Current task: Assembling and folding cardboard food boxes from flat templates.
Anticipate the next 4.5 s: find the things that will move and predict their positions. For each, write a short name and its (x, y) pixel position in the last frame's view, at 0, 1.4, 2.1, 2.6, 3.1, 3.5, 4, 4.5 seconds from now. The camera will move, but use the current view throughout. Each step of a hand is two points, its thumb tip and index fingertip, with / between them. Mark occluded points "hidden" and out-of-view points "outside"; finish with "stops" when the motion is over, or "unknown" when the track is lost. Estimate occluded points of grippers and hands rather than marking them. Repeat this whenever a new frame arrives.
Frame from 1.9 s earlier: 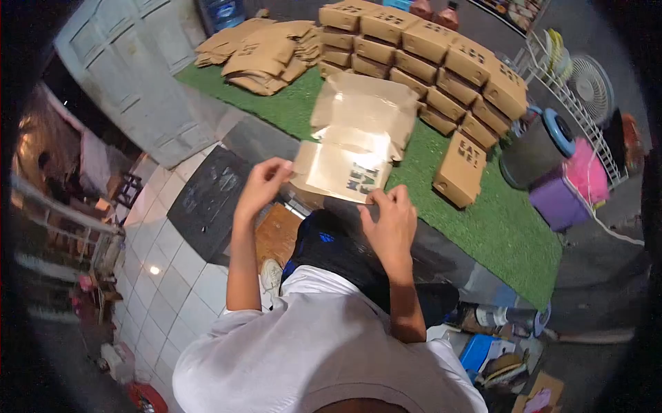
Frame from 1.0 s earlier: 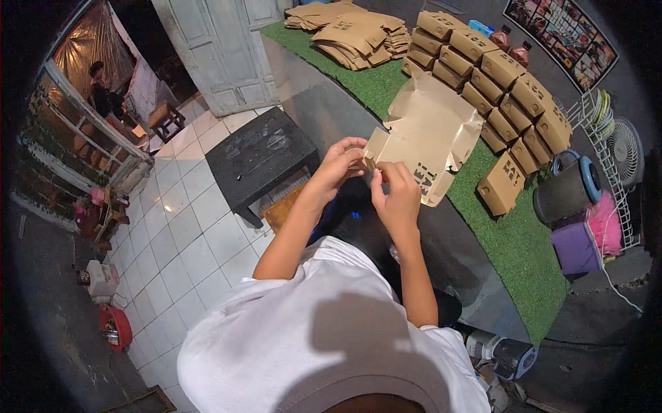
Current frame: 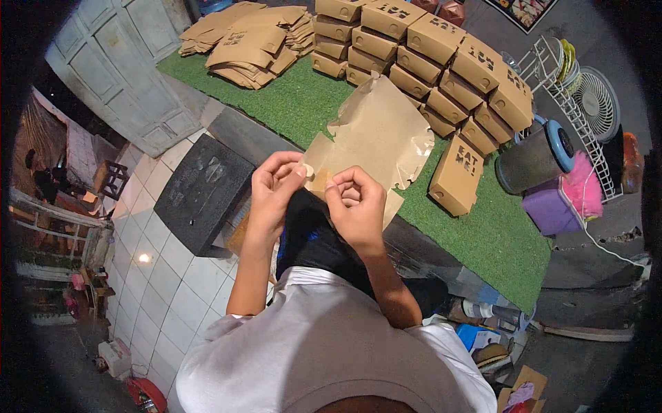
brown cardboard EAT ME food box: (370, 148) (384, 148) (389, 150) (378, 146) (376, 148) (363, 157) (370, 148) (344, 90)
left hand: (304, 170)/(304, 158) (327, 195)/(319, 165) (322, 197)/(318, 167) (312, 194)/(309, 168) (306, 186)/(306, 168) (301, 172)/(299, 153) (297, 148)/(311, 131) (291, 158)/(288, 150)
right hand: (328, 184)/(332, 185) (329, 182)/(329, 177) (323, 183)/(324, 176) (318, 185)/(315, 175) (319, 184)/(314, 175) (341, 231)/(353, 195) (398, 207)/(401, 195) (370, 237)/(388, 217)

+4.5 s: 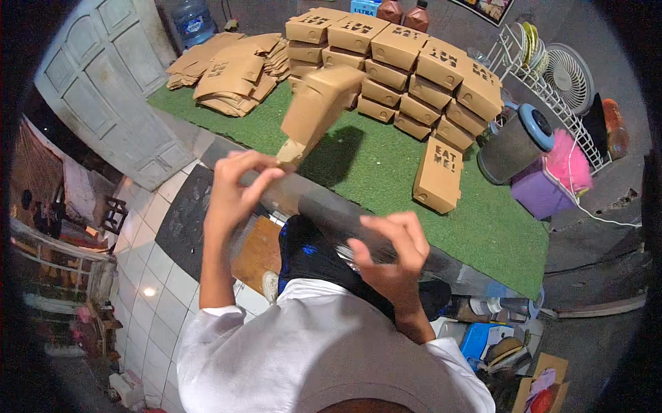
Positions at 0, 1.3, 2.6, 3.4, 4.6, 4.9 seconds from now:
brown cardboard EAT ME food box: (316, 108) (293, 156) (297, 154) (286, 168) (324, 161) (340, 157)
left hand: (275, 176)/(271, 169) (318, 188)/(319, 183) (316, 181)/(313, 168) (321, 227)/(316, 212) (317, 225)/(326, 208) (330, 210)/(336, 196)
right hand: (353, 238)/(365, 217) (339, 199)/(330, 186) (336, 196)/(336, 183) (325, 226)/(328, 210) (348, 212)/(348, 187) (356, 203)/(366, 173)

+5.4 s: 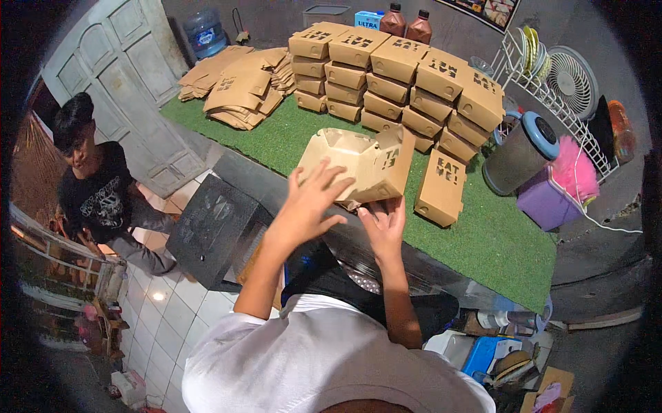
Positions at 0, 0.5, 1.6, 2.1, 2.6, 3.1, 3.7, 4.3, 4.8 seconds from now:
brown cardboard EAT ME food box: (360, 165) (357, 159) (365, 167) (361, 163) (353, 158) (331, 175) (335, 167) (327, 179) (308, 190)
left hand: (338, 213)/(352, 183) (315, 203)/(312, 196) (345, 200)/(334, 213) (341, 194)/(337, 207) (348, 204)/(344, 212) (355, 218)/(350, 220) (353, 225)/(349, 214) (355, 248)/(352, 223) (342, 238)/(342, 217)
right hand: (360, 212)/(388, 183) (362, 215)/(399, 186) (341, 231)/(344, 226) (339, 232)/(346, 222) (357, 223)/(362, 221) (364, 223)/(368, 222) (359, 226)/(364, 222) (356, 231)/(362, 226) (354, 230)/(356, 216)

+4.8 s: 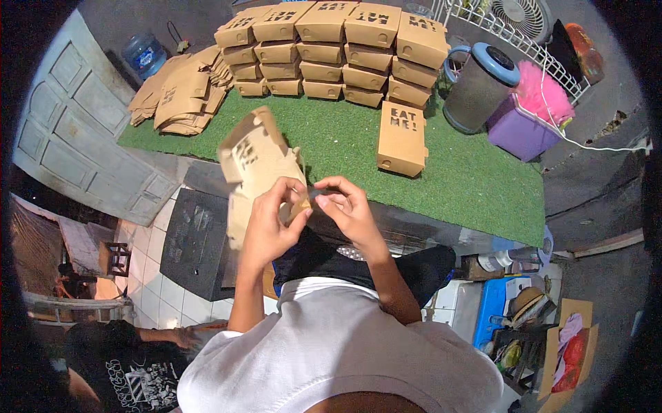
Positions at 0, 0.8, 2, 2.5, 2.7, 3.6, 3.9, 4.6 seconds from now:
brown cardboard EAT ME food box: (261, 173) (314, 150) (349, 160) (334, 160) (351, 161) (357, 167) (322, 170) (306, 155)
left hand: (308, 212)/(301, 191) (305, 222)/(309, 210) (288, 209)/(287, 203) (281, 208)/(280, 203) (295, 213)/(292, 208) (291, 188)/(265, 145) (258, 199)/(262, 178) (313, 225)/(321, 204)
right hand: (319, 201)/(318, 187) (317, 203)/(329, 165) (336, 199)/(332, 193) (328, 207)/(329, 202) (340, 211)/(346, 195) (395, 200)/(402, 182) (368, 207)/(374, 181) (338, 237)/(327, 219)

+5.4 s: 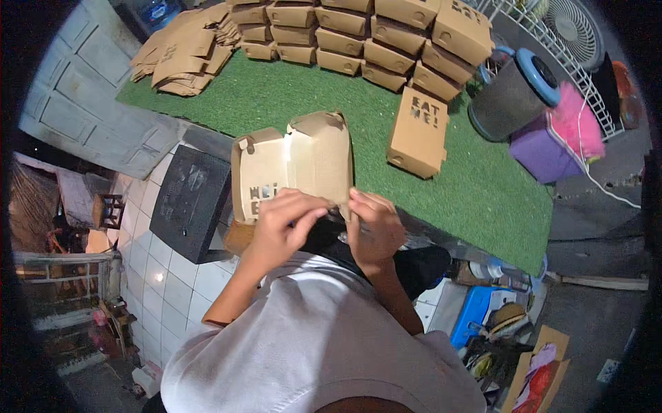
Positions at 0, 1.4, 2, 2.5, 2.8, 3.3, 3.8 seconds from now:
brown cardboard EAT ME food box: (293, 168) (286, 176) (275, 174) (306, 186) (324, 210) (360, 280) (388, 269)
left hand: (319, 211)/(323, 202) (330, 216)/(326, 211) (330, 204)/(331, 180) (314, 247)/(324, 226) (329, 266)/(343, 235) (318, 267)/(318, 221) (379, 230)/(389, 211)
right hand: (345, 206)/(347, 199) (339, 211)/(349, 206) (325, 226)/(350, 203) (319, 253)/(340, 199) (329, 277)/(356, 239) (362, 321)/(382, 254) (428, 267)/(433, 256)

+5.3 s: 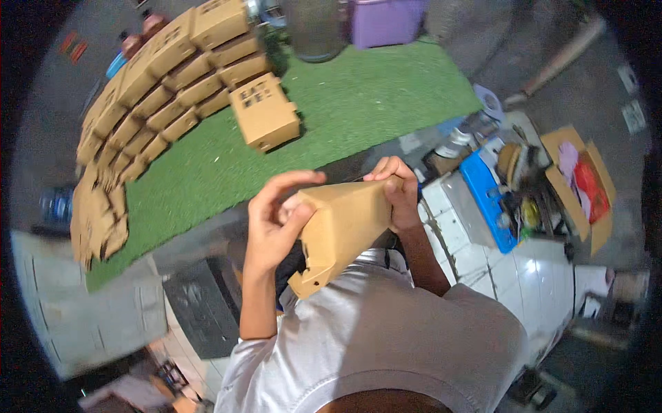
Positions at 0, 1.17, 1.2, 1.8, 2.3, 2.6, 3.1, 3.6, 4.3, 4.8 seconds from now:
brown cardboard EAT ME food box: (339, 227) (205, 227) (205, 232) (187, 258) (207, 239) (220, 234) (220, 231) (201, 200) (208, 219) (259, 198)
left hand: (315, 196)/(315, 181) (208, 265)/(207, 264) (203, 264)/(202, 263) (213, 270)/(205, 264) (239, 253)/(229, 242) (246, 249)/(236, 234) (268, 273)/(241, 237) (232, 237)/(243, 218) (215, 279)/(214, 283) (246, 251)/(240, 257)
right hand: (386, 184)/(377, 181) (250, 273)/(237, 271) (242, 269)/(230, 272) (221, 252)/(229, 239) (245, 231)/(252, 226) (249, 230)/(256, 225) (255, 257)/(245, 195) (275, 199)/(254, 168) (288, 214)/(240, 157) (325, 175)/(323, 151)

